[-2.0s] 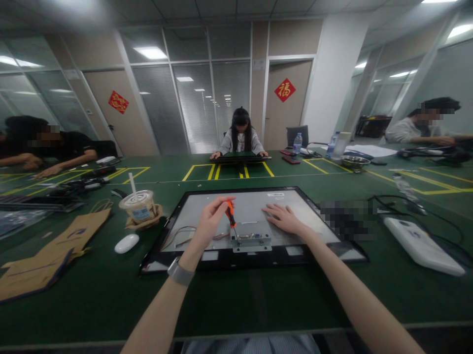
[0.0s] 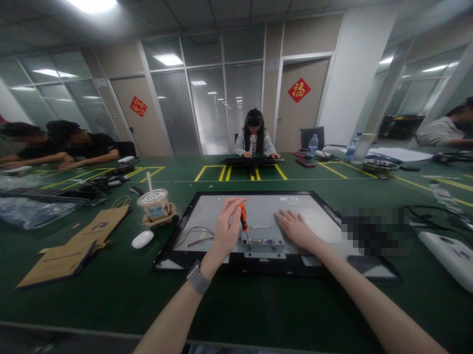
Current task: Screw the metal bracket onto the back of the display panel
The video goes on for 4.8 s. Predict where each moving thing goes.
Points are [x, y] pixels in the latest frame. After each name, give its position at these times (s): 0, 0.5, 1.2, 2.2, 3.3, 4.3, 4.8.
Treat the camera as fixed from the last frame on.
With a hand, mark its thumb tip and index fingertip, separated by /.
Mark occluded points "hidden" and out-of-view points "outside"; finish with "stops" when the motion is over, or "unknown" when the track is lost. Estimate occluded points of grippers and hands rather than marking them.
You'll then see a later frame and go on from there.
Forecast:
left hand: [240, 208]/[248, 201] [242, 211]/[252, 205] [240, 209]/[247, 204] [243, 211]/[249, 204] stops

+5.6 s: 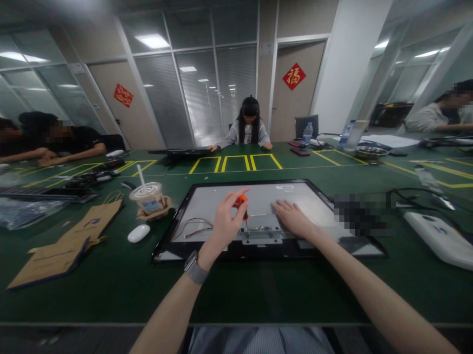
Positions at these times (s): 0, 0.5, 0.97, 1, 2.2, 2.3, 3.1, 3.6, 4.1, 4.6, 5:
left hand: [246, 204]/[250, 191] [243, 202]/[249, 191] [235, 197]/[245, 192] stops

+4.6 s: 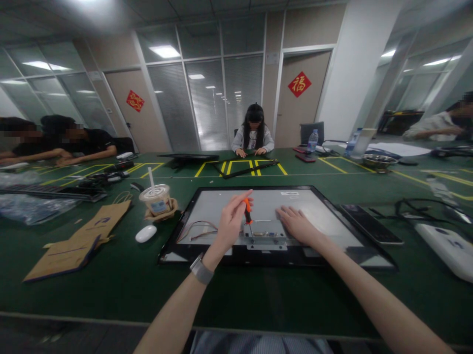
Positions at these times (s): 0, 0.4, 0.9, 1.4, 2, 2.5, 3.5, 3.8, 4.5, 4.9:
left hand: [245, 204]/[252, 192] [245, 202]/[252, 194] [243, 201]/[250, 193] [248, 203]/[251, 192] [252, 207]/[254, 198] [251, 207]/[254, 197] [250, 208]/[256, 195] [251, 208]/[259, 197] [254, 212]/[256, 200] [257, 214]/[258, 202]

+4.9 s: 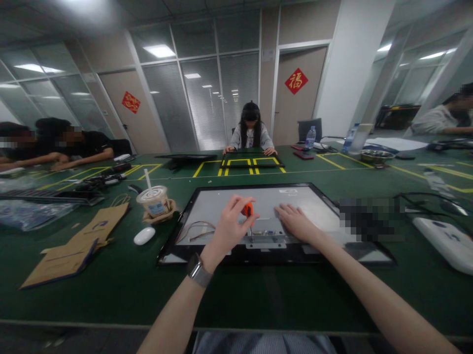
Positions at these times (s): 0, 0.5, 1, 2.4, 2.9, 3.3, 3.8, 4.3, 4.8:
orange and black screwdriver: [250, 218] [249, 216] [250, 217] [265, 220] [268, 221] [279, 219] [279, 218] stops
left hand: [255, 213]/[255, 201] [250, 212]/[257, 196] [252, 213]/[256, 195] [267, 219]/[264, 204] [269, 219]/[269, 206] [280, 216]/[291, 204] [292, 215]/[282, 209] [287, 199]/[266, 202] [279, 210]/[288, 213]

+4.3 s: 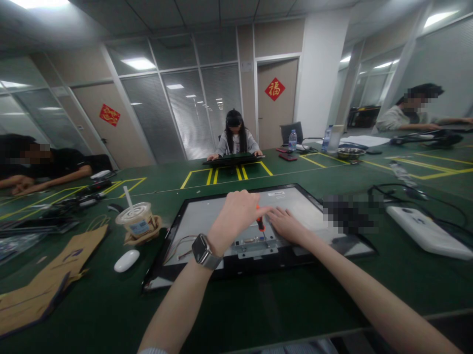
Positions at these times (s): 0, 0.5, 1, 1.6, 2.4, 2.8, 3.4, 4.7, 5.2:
left hand: [273, 204]/[254, 209] [266, 216]/[276, 218] [276, 216]/[283, 220] [267, 213]/[266, 213] [278, 210]/[271, 222] [276, 220]/[282, 218] [274, 195]/[266, 204] [266, 206]/[274, 203] [273, 203]/[275, 200]

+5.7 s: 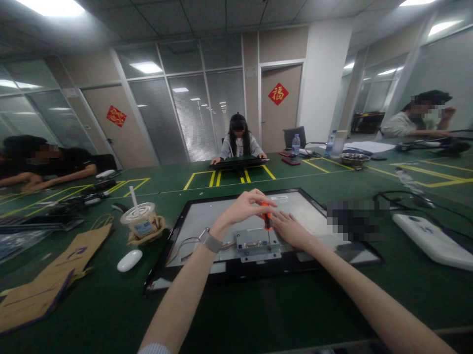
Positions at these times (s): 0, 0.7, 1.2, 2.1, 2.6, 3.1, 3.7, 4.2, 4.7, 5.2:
left hand: [272, 210]/[277, 208] [275, 209]/[282, 205] [274, 207]/[280, 211] [268, 211]/[271, 209] [278, 207]/[273, 208] [284, 215]/[286, 214] [278, 212]/[282, 209] [269, 208]/[278, 204] [278, 214]/[276, 211] [274, 211]/[278, 207]

